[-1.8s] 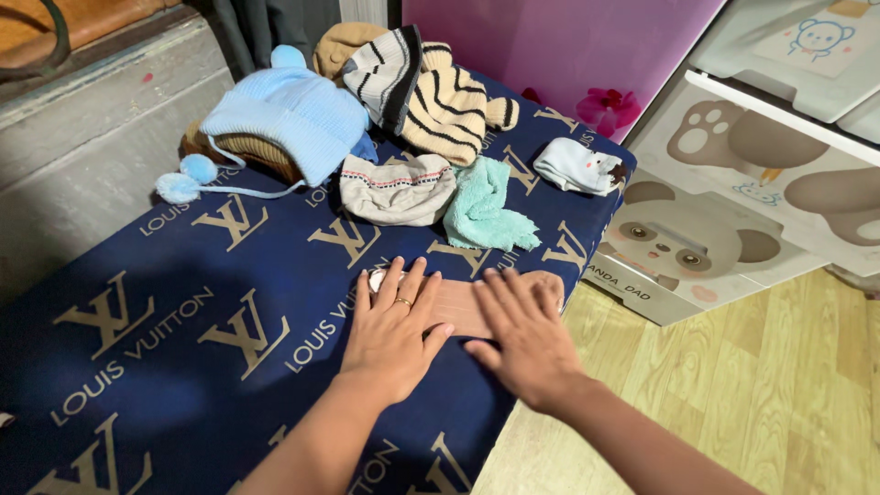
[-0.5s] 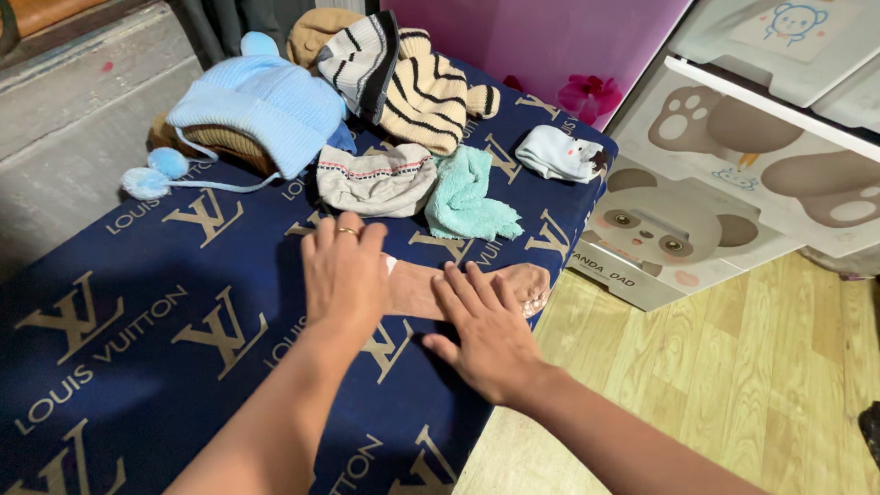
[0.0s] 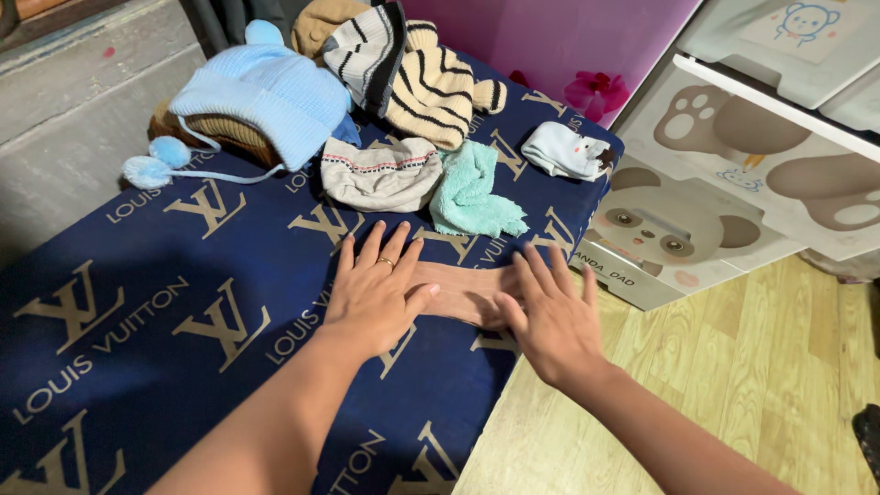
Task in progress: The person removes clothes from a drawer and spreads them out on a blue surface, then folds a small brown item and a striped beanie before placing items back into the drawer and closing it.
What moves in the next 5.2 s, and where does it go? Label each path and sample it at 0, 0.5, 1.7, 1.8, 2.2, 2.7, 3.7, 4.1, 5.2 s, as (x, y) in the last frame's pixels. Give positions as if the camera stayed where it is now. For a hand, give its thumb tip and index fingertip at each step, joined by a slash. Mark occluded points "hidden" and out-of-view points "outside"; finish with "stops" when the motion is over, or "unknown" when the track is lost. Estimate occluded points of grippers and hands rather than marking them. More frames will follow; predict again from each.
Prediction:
small brown animal-face socks: (461, 294) (460, 294) (468, 295) (466, 294) (445, 284) (417, 279) (474, 282) (469, 286) (523, 249)
left hand: (432, 287)/(416, 236) (432, 286)/(415, 237) (429, 288)/(412, 242) (419, 288)/(401, 248) (380, 269)/(372, 240) (366, 243)/(355, 234) (425, 267)/(429, 260) (485, 321)/(462, 256) (496, 236)/(498, 224)
right hand: (501, 299)/(519, 252) (506, 298)/(511, 254) (526, 305)/(531, 267) (522, 299)/(536, 269) (533, 273)/(544, 240) (430, 361)/(435, 284) (515, 271)/(514, 279) (471, 299)/(481, 250) (558, 254)/(556, 233)

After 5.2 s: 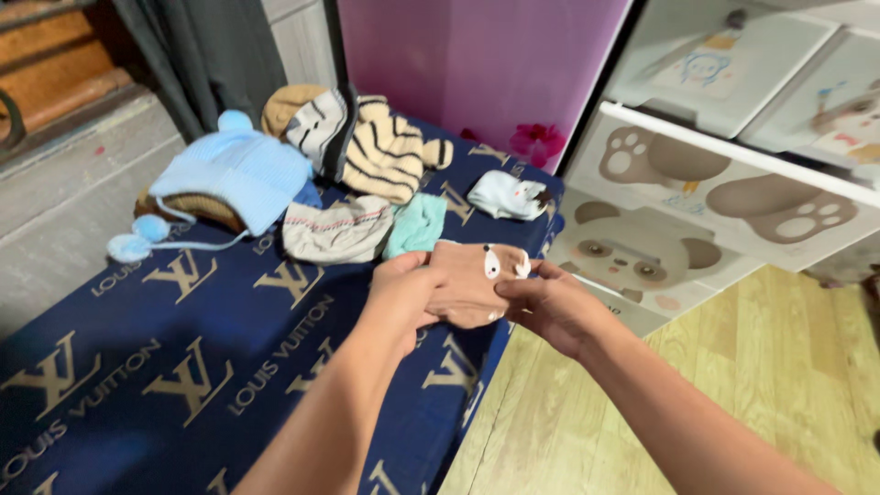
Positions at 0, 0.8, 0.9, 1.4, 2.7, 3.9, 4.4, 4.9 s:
small brown animal-face socks: (472, 283) (605, 185) (591, 179) (520, 185) (501, 205) (641, 106) (628, 126) (625, 142)
pale blue folded socks: (509, 195) hidden hidden hidden hidden (660, 126) (649, 148) (644, 163)
wide white paw-print drawer: (708, 186) (708, 186) (708, 186) (708, 186) (708, 186) (703, 195) (703, 199) (703, 223)
left hand: (445, 274)/(449, 262) (577, 170)/(563, 154) (566, 157)/(554, 148) (491, 165)/(490, 172) (491, 193)/(480, 200) (622, 99)/(622, 106) (608, 124)/(609, 128) (606, 137)/(606, 144)
right hand: (500, 284)/(502, 266) (650, 183)/(646, 187) (632, 180)/(627, 186) (552, 169)/(549, 176) (522, 203)/(526, 186) (725, 185)/(736, 158) (729, 192)/(732, 166) (718, 222)/(721, 198)

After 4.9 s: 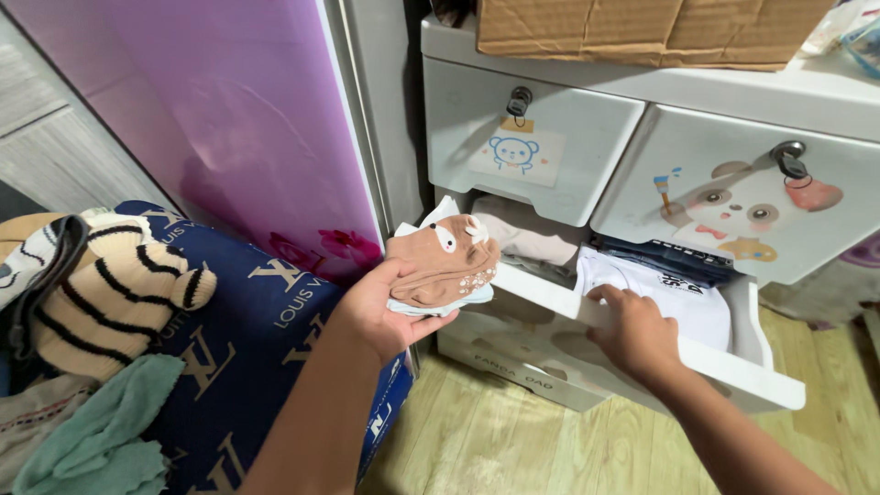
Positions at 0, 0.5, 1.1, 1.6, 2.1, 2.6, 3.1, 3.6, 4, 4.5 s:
small brown animal-face socks: (441, 261) (441, 267) (450, 269) (538, 256) (545, 262) hidden hidden hidden hidden hidden
pale blue folded socks: (447, 304) (452, 305) (464, 297) (556, 279) (546, 227) (524, 279) (504, 277) (523, 264) (533, 270) (542, 261)
wide white paw-print drawer: (577, 334) (572, 346) (560, 339) stops
left hand: (408, 265)/(425, 261) (415, 277)/(432, 266) (428, 281)/(438, 268) (505, 248)/(509, 241) (501, 274)/(495, 265) (487, 274)/(492, 277) (508, 272)/(526, 248) (531, 243)/(538, 221) (548, 256)/(541, 238) (547, 251)/(534, 239)
right hand: (589, 338)/(594, 303) (575, 306)/(577, 302) (578, 325)/(575, 325) (591, 215)/(564, 220) (572, 261)/(559, 240) (551, 304)/(538, 291) (557, 321)/(546, 320) (556, 316)/(547, 306) (565, 315)/(558, 311) (560, 317)/(555, 311)

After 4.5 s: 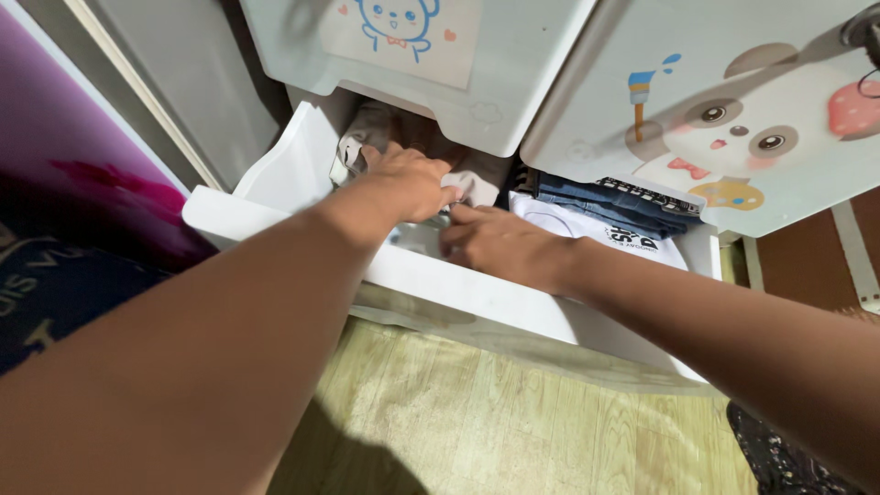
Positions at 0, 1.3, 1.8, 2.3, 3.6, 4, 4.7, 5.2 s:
pale blue folded socks: (419, 241) (404, 272) (404, 272) (404, 272) hidden hidden hidden hidden
wide white paw-print drawer: (461, 305) (461, 305) (461, 305) (457, 333) (472, 281) (476, 281) (489, 227) (491, 221)
left hand: (458, 191)/(443, 173) (444, 217)/(448, 164) (441, 226)/(445, 184) (380, 329)/(395, 299) (386, 236)/(346, 162) (351, 168)/(380, 200) (361, 116)/(407, 127) (371, 117)/(407, 128)
right hand: (467, 290)/(463, 279) (473, 272)/(467, 266) (536, 276)/(526, 257) (478, 355)/(504, 274) (566, 290)/(591, 256) (519, 394)/(559, 299) (548, 348)/(566, 255) (558, 344)/(561, 252)

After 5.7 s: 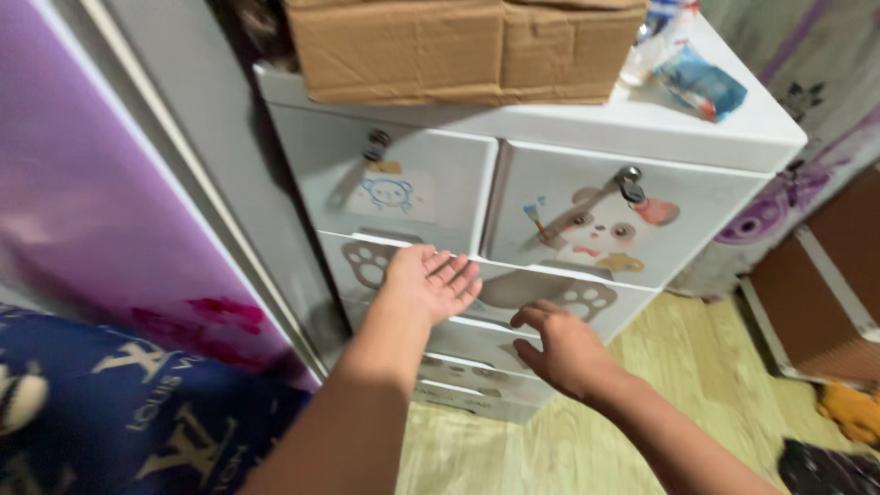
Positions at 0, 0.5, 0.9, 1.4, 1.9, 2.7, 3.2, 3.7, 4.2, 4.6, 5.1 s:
left hand: (432, 252)/(449, 253) (198, 264)/(224, 256) outside outside outside unknown
right hand: (519, 348)/(518, 326) (361, 345)/(359, 330) (105, 438)/(128, 414) outside outside outside outside outside outside outside outside

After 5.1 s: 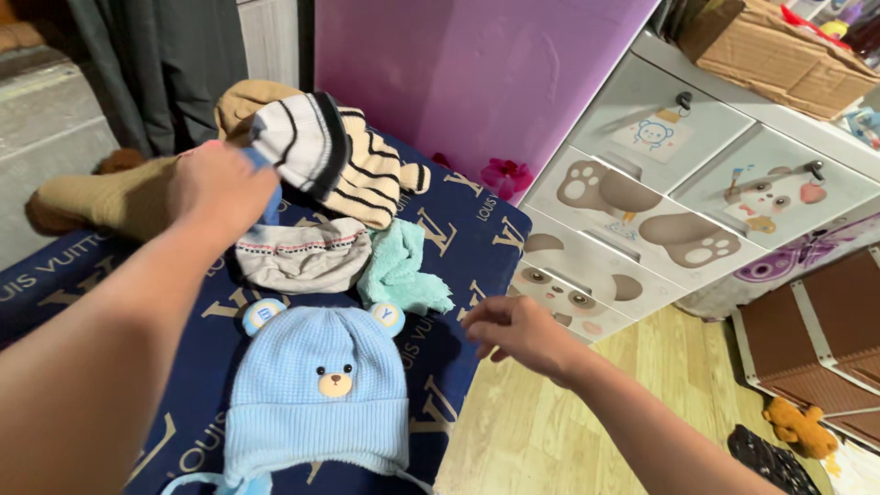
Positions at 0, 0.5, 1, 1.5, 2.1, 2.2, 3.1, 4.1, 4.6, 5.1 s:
light blue bear beanie: (319, 388) (319, 388) (319, 388) (319, 388) (319, 388) (319, 388) (319, 388) (334, 374) (326, 389) (327, 383)
dark blue small cloth: (265, 186) (422, 222) (445, 239) stops
pink cartoon-print cloth: (199, 147) (199, 147) (210, 163) (235, 168) (393, 187) (415, 174) (428, 210) stops
tan and brown pom-pom beanie: (117, 199) (117, 199) (117, 199) (117, 199) (117, 199) (117, 199) (204, 172) (572, 307) (437, 222) (406, 261)
left hand: (268, 174)/(248, 183) (436, 119)/(440, 139) (246, 219)/(229, 181) (234, 187)/(234, 179) (327, 188)/(325, 193) (288, 221)/(269, 214) (127, 122)/(150, 99) (343, 369)/(343, 361) (264, 403)/(254, 375) (246, 466)/(232, 420)
right hand: (475, 330)/(467, 330) (462, 179)/(453, 176) (479, 216)/(476, 205) (441, 252)/(436, 255) (456, 140)/(433, 143) (471, 133)/(458, 118) (416, 285)/(409, 298) (605, 288)/(578, 281) (499, 217)/(483, 224) (406, 450)/(413, 396)

